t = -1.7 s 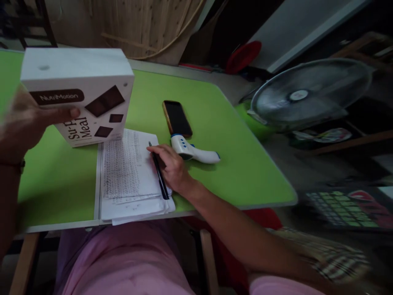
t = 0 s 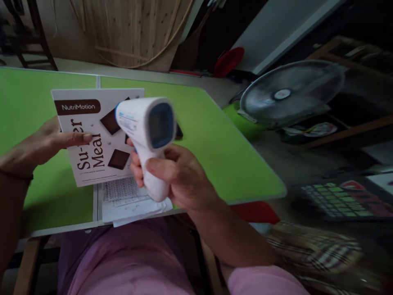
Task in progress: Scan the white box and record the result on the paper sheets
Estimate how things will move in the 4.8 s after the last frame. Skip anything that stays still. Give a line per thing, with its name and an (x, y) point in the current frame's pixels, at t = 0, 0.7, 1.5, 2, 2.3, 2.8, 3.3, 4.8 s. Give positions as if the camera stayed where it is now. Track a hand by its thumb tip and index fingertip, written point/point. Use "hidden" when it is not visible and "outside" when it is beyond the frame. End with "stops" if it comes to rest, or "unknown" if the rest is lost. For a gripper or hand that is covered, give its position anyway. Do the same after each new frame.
white NutriMotion Super Meal box: (103, 135) (103, 136) (103, 136) (103, 136) (97, 130) (80, 109) (81, 104) (81, 104)
black pen: (151, 176) (151, 176) (151, 176) (151, 176) (151, 176) (151, 176) (158, 160) (179, 171)
white and blue infrared thermometer scanner: (149, 143) (133, 147) (138, 147) (163, 148) (161, 148) (168, 148) stops
left hand: (95, 138)/(101, 130) (95, 139)/(96, 135) (97, 139)/(104, 127) (96, 142)/(101, 128) (87, 136)/(85, 122) (87, 127)/(72, 103) (105, 150)/(105, 129) (133, 188)/(133, 184)
right hand: (142, 163)/(137, 161) (124, 154)/(120, 161) (135, 152)/(128, 153) (166, 156)/(159, 142) (169, 156)/(160, 142) (149, 167)/(147, 162) (158, 159)/(146, 144) (149, 167)/(151, 172)

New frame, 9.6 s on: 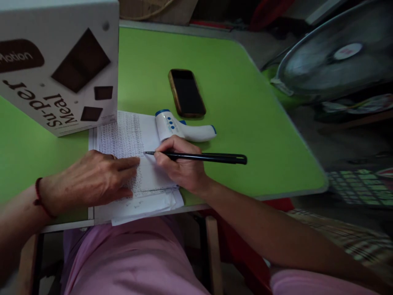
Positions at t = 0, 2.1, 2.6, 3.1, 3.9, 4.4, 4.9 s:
white NutriMotion Super Meal box: (60, 64) (60, 64) (60, 64) (49, 63) (70, 106) (66, 107) (66, 112)
black pen: (196, 157) (179, 171) (148, 169) (147, 170) (145, 175) (145, 175) hidden
right hand: (158, 153)/(160, 159) (154, 155)/(145, 152) (154, 156)/(137, 153) (148, 160)/(138, 158) (159, 151)/(148, 147) (173, 138)/(172, 118) (86, 195)/(103, 159)

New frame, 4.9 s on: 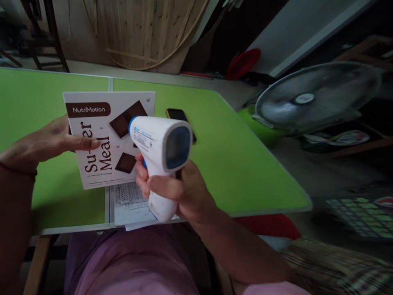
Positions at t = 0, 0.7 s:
white and blue infrared thermometer scanner: (161, 161) (137, 157)
right hand: (138, 183)/(139, 168) (118, 162)/(124, 169)

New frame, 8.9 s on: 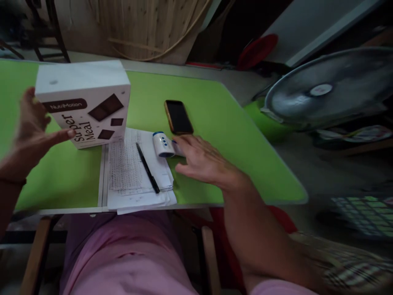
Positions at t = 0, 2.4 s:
white and blue infrared thermometer scanner: (170, 147) (198, 203)
right hand: (176, 160)/(166, 141) (180, 233)/(171, 211)

